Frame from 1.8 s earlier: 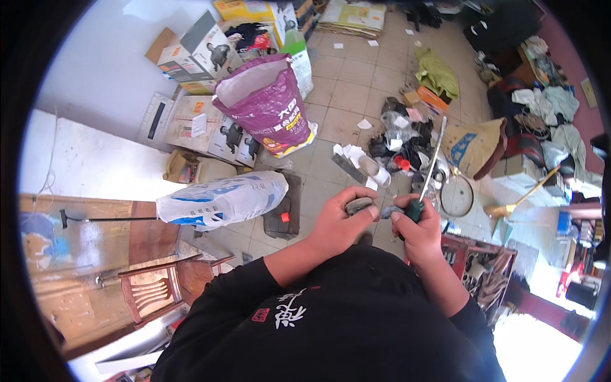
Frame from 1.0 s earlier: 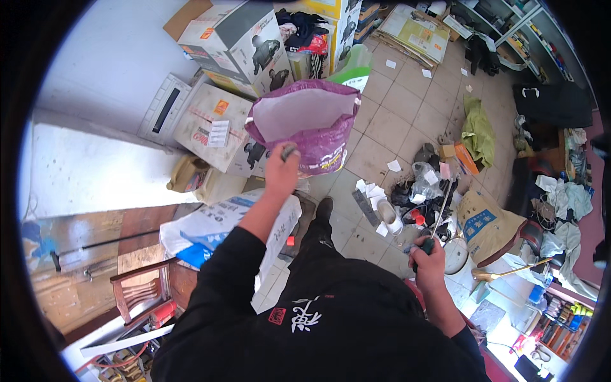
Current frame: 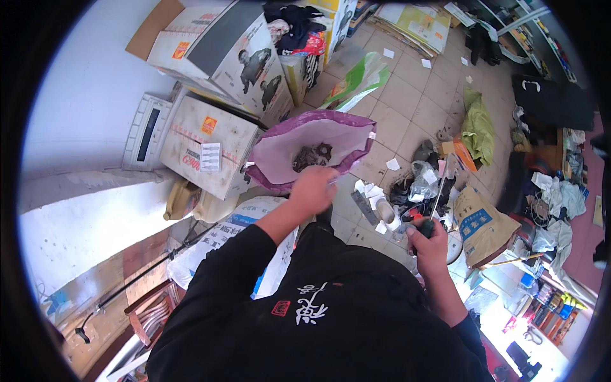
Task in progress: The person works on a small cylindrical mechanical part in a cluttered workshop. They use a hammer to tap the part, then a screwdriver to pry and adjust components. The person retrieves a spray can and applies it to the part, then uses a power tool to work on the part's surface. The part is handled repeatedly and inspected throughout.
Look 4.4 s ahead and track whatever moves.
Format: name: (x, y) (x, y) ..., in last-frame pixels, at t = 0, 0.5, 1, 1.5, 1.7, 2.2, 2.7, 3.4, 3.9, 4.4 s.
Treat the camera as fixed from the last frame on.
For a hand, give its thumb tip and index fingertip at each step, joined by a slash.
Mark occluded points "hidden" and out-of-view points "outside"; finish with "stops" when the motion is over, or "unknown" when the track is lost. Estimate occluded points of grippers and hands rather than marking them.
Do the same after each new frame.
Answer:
long screwdriver with dark green handle: (433, 210) (479, 245) (461, 309) (461, 324) (471, 324) (485, 325) (485, 320) (462, 299) (419, 288) (384, 303)
small shiny metal cap: (424, 245) (446, 239) (483, 265) (483, 293) (481, 304) (470, 330) (468, 328) (438, 261) (297, 136) hidden
left hand: (338, 188)/(337, 171) (444, 249)/(452, 234) (483, 261)/(482, 269) (486, 288)/(481, 298) (483, 301)/(473, 310) (472, 332)/(465, 326) (467, 329)/(469, 325) (439, 269)/(436, 260) (304, 145)/(298, 137) (365, 196)/(372, 184)
right hand: (409, 229)/(414, 224) (459, 253)/(456, 248) (448, 325)/(459, 316) (449, 337)/(459, 328) (456, 335)/(459, 328) (471, 333)/(471, 327) (467, 333)/(467, 327) (446, 309)/(448, 302) (410, 292)/(412, 287) (377, 311)/(378, 308)

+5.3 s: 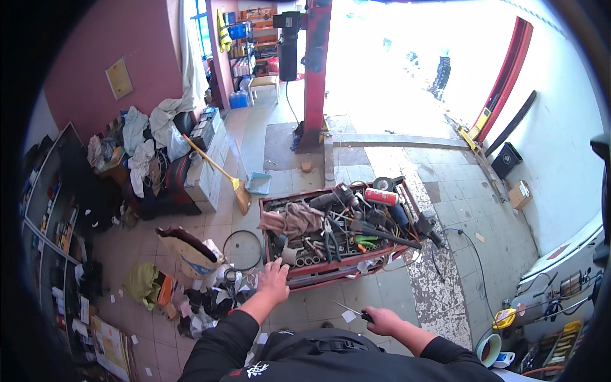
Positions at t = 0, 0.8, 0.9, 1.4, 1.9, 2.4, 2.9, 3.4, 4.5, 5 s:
long screwdriver with dark green handle: (357, 312) (337, 279) (344, 273) (319, 234) (320, 237) (320, 252) (325, 254) (326, 259) (328, 229) (322, 233)
metal belt tensioner with black pulley: (287, 256) (292, 250) (294, 240) (279, 199) (289, 215) (296, 239) (301, 234) (301, 244) (289, 200) (293, 197)
left hand: (286, 287)/(285, 266) (286, 258)/(293, 245) (292, 249)/(297, 233) (286, 209)/(283, 188) (298, 227)/(291, 207) (304, 250)/(293, 237) (306, 247)/(300, 228) (301, 259)/(300, 238) (265, 184)/(296, 187) (269, 178)/(294, 186)
right hand: (369, 325)/(365, 313) (347, 299)/(351, 291) (349, 289)/(353, 283) (333, 253)/(333, 238) (331, 253)/(334, 240) (329, 264)/(335, 261) (330, 267)/(337, 264) (333, 273)/(341, 269) (333, 250)/(337, 243) (329, 251)/(332, 242)

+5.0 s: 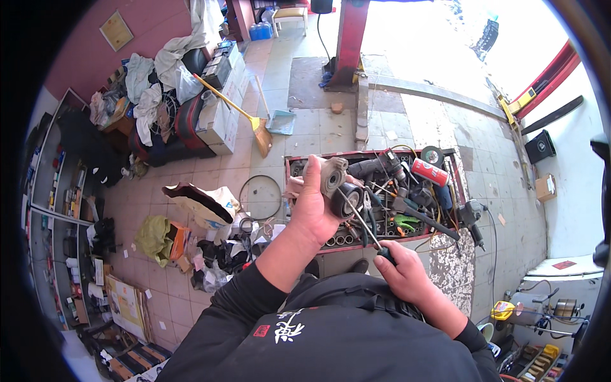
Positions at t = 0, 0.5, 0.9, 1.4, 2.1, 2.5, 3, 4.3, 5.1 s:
metal belt tensioner with black pulley: (339, 187) (342, 190) (338, 190) (325, 198) (330, 184) (331, 189) (323, 191) (347, 191) (339, 196)
left hand: (306, 155)/(340, 165) (316, 161)/(343, 172) (316, 163)/(335, 169) (313, 175)/(332, 179) (317, 164)/(326, 165) (316, 166)/(331, 167) (311, 172)/(321, 171) (330, 161)/(354, 171) (327, 169)/(350, 173)
right hand: (376, 260)/(379, 244) (375, 261)/(376, 249) (373, 257)/(373, 247) (373, 261)/(370, 255) (364, 254)/(364, 251) (373, 254)/(376, 249) (371, 255)/(382, 251) (379, 257)/(386, 257) (377, 257)/(386, 256)

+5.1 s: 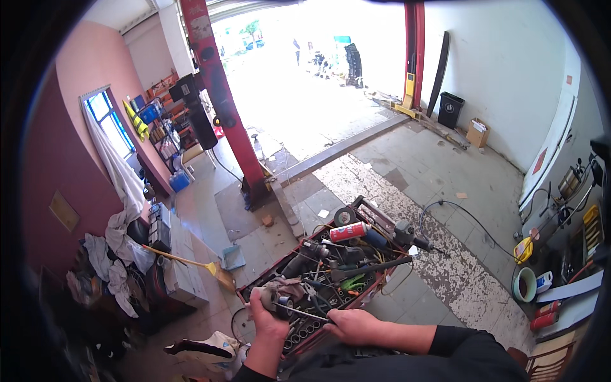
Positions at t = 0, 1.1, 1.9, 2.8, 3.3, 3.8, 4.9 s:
long screwdriver with dark green handle: (311, 316) (301, 323) (303, 314) (262, 327) (273, 318) (282, 313) (294, 309)
metal belt tensioner with black pulley: (274, 302) (265, 307) (248, 310) (269, 340) (281, 339) (276, 339) (274, 340)
left hand: (252, 289)/(273, 281) (251, 292)/(263, 292) (216, 300)/(245, 296) (255, 352)/(251, 328) (288, 356)/(281, 337) (283, 350)/(270, 338) (281, 345)/(276, 340)
right hand: (325, 328)/(337, 322) (318, 331)/(330, 325) (322, 330)/(324, 318) (291, 358)/(280, 330) (292, 345)/(290, 323) (293, 333)/(296, 318) (312, 323)/(308, 311)

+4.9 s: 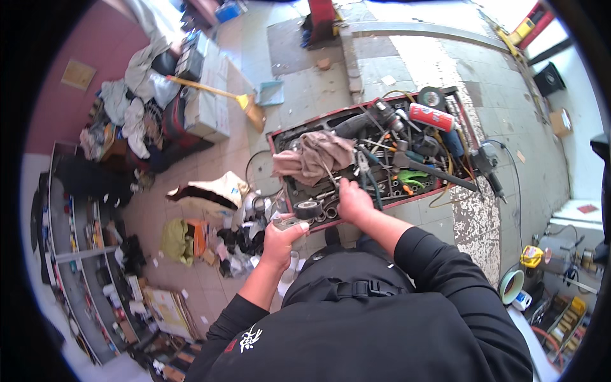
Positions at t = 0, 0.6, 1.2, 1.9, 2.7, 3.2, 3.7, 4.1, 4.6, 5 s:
long screwdriver with dark green handle: (333, 180) (308, 156) (346, 94) (317, 133) (326, 157) stops
metal belt tensioner with black pulley: (297, 216) (267, 249) (258, 245) (244, 248) (293, 205) (348, 198) (364, 177) (338, 199) (318, 209) (373, 185)
dirty pinkish-brown rag: (313, 157) (293, 164) (309, 112) (297, 140) (304, 140) stops
red spray can: (432, 117) (432, 117) (432, 117) (432, 117) (432, 117) (433, 118) (426, 114) (430, 90) (457, 132) (477, 227)
left hand: (304, 226)/(299, 215) (274, 254)/(271, 245) (264, 251)/(259, 242) (250, 253)/(248, 244) (299, 213)/(300, 205) (357, 209)/(349, 199) (383, 201)/(353, 175) (356, 213)/(332, 196) (333, 220)/(314, 209) (379, 200)/(369, 181)
right hand: (344, 203)/(346, 186) (324, 167)/(317, 144) (336, 102)/(341, 92) (319, 153)/(329, 142) (427, 220)/(429, 207) (445, 137)/(456, 120) (429, 128)/(437, 108) (432, 98)/(440, 80) (457, 144)/(463, 123) (469, 233)/(483, 221)

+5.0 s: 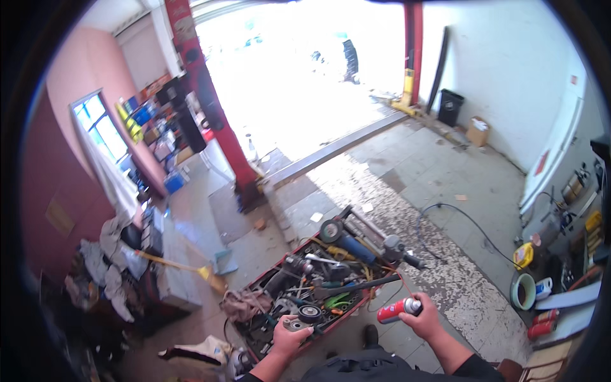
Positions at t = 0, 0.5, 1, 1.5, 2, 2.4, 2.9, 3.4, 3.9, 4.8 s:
metal belt tensioner with black pulley: (302, 320) (383, 320) (429, 291) (454, 271) (509, 225) hidden hidden hidden (526, 242) (485, 319)
red spray can: (397, 310) (460, 350) (525, 326) (566, 279) (603, 231) hidden hidden hidden hidden hidden
left hand: (310, 329)/(299, 318) (385, 334)/(377, 316) (396, 330)/(387, 317) (462, 274)/(453, 266) (512, 230)/(507, 226) (525, 243)/(522, 240) (529, 239)/(527, 237) (531, 242)/(526, 239) (531, 246)/(523, 242) (493, 317)/(480, 326)
right hand: (400, 316)/(411, 298) (455, 353)/(467, 344) (519, 330)/(526, 324) (563, 286)/(567, 285) unknown

